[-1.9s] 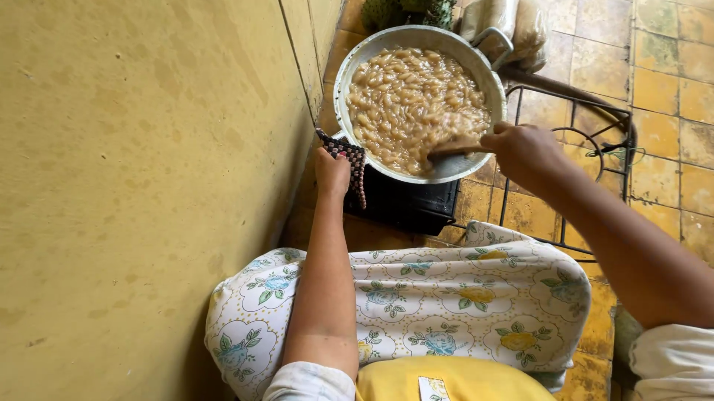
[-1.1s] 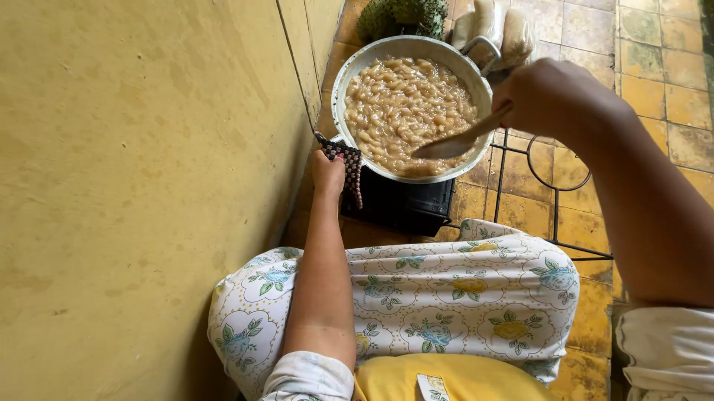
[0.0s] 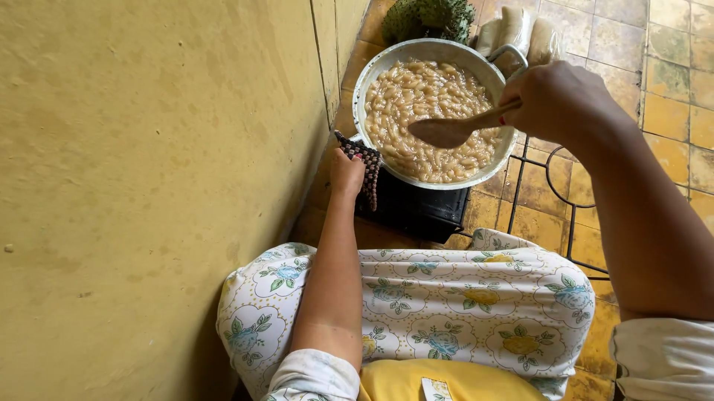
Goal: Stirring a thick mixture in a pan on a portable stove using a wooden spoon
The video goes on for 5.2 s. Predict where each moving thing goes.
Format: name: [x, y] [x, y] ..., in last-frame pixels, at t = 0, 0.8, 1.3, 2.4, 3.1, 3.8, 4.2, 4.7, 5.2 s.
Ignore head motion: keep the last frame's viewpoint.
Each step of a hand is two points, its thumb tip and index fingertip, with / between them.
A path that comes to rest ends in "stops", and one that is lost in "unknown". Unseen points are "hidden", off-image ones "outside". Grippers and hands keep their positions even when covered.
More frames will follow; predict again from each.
wooden spoon: [466, 126] [440, 107] [408, 124] [423, 147] [449, 110] [429, 143] [454, 119] [476, 160] [458, 116]
right hand: [511, 118]/[506, 112] [461, 113]/[469, 114] [436, 124]/[437, 118] [459, 135]/[457, 137] [479, 106]/[478, 102] [457, 153]/[456, 157] [494, 117]/[490, 119] [517, 156]/[500, 157] [514, 111]/[510, 121]

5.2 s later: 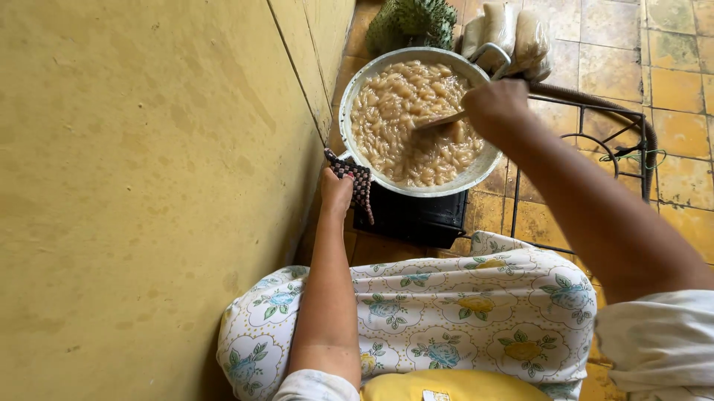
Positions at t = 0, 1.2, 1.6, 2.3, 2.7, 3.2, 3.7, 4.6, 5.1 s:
wooden spoon: [443, 121] [461, 127] [476, 166] [468, 126] [438, 176] [426, 121] [419, 169] [415, 117] [385, 107]
right hand: [499, 110]/[496, 120] [538, 96]/[536, 102] [527, 154]/[511, 151] [512, 103]/[519, 105] [490, 165]/[485, 172] [455, 122]/[462, 130] [458, 154]/[453, 158] [458, 102]/[451, 102] [406, 114]/[415, 117]

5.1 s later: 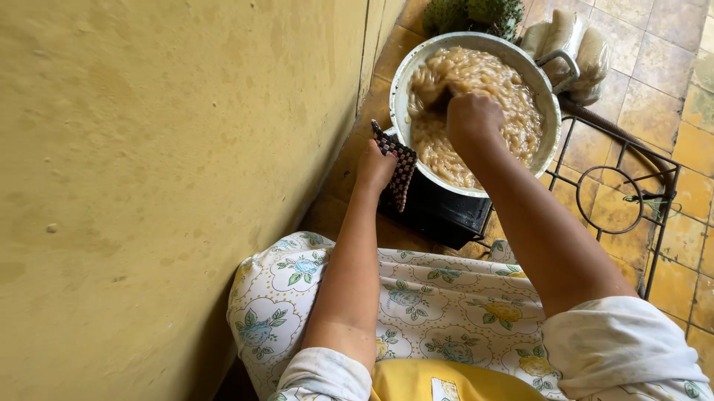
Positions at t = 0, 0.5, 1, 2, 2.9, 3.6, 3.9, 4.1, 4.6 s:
wooden spoon: [442, 100] [494, 128] [445, 128] [463, 160] [507, 186] [532, 155] [548, 172] [521, 152] [532, 151]
left hand: [390, 155]/[377, 145] [392, 158]/[381, 152] [392, 158]/[381, 151] [391, 162]/[378, 155] stops
right hand: [462, 113]/[468, 119] [541, 131]/[540, 119] [467, 155]/[470, 155] [490, 177]/[491, 176] [554, 189]/[549, 199] [601, 151]/[590, 154] [601, 181]/[583, 184] [554, 165]/[536, 158] [613, 141]/[587, 147]

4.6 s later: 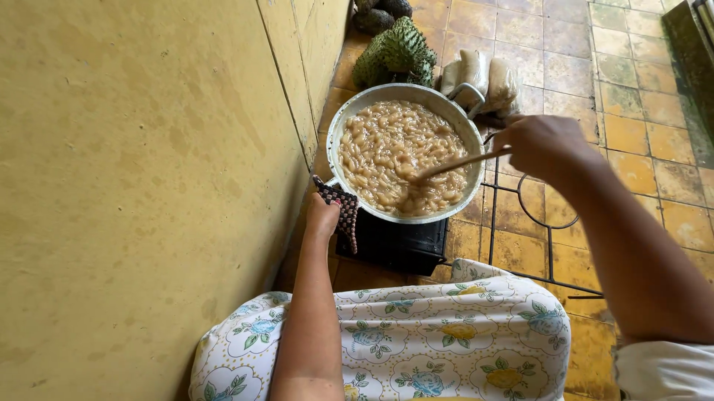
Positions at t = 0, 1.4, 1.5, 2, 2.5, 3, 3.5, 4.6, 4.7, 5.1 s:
wooden spoon: [452, 166] [416, 204] [406, 191] [417, 164] [383, 184] [403, 153] [369, 150] [385, 147] [392, 136] [439, 172]
left hand: [334, 204]/[326, 202] [338, 200]/[324, 194] [338, 198]/[322, 192] [339, 194]/[324, 188] [341, 197]/[331, 193] [339, 195]/[326, 189] [337, 197]/[321, 189] [337, 197]/[327, 195] stops
right hand: [516, 142]/[498, 152] [454, 196]/[450, 202] [434, 188]/[433, 198] [452, 164]/[452, 166] [417, 183]/[413, 187] [433, 149]/[441, 154] [394, 158]/[400, 161] [405, 169]/[411, 162] [411, 157]/[427, 157] [471, 166]/[472, 158]

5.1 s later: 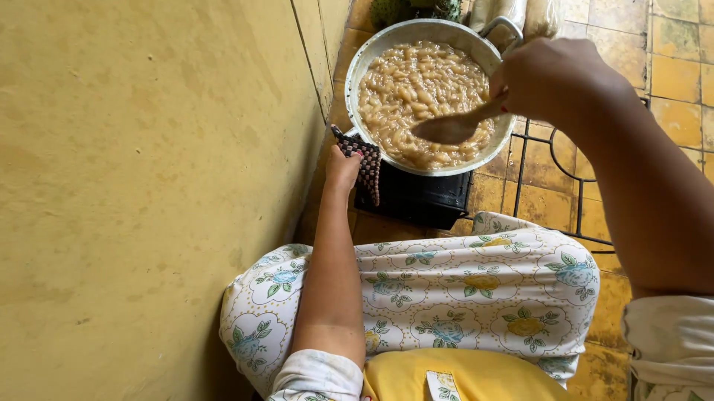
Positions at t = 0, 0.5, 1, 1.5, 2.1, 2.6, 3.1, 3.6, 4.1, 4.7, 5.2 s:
wooden spoon: [465, 121] [430, 122] [479, 117] [459, 117] [518, 126] [460, 98] [519, 136] [447, 108] [477, 139] [423, 101] [441, 119]
right hand: [502, 113]/[503, 106] [458, 130]/[458, 129] [534, 96]/[538, 99] [490, 130]/[480, 123] [580, 112]/[564, 110] [496, 110]/[477, 103] [596, 118]/[587, 119] [483, 117]/[470, 113] [530, 116]/[526, 120] [437, 102]/[449, 105] [486, 111]/[499, 111]

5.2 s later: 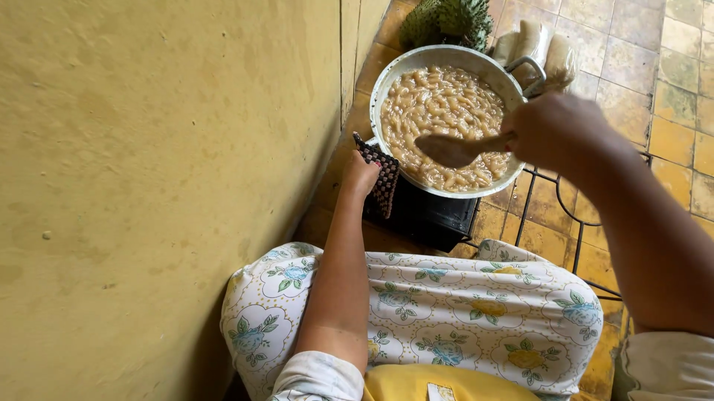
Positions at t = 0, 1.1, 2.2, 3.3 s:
wooden spoon: [469, 148] [409, 128] [420, 156] [454, 173]
right hand: [515, 148]/[527, 150] [423, 129]/[449, 132] [456, 171]/[459, 173] [490, 190]/[477, 173]

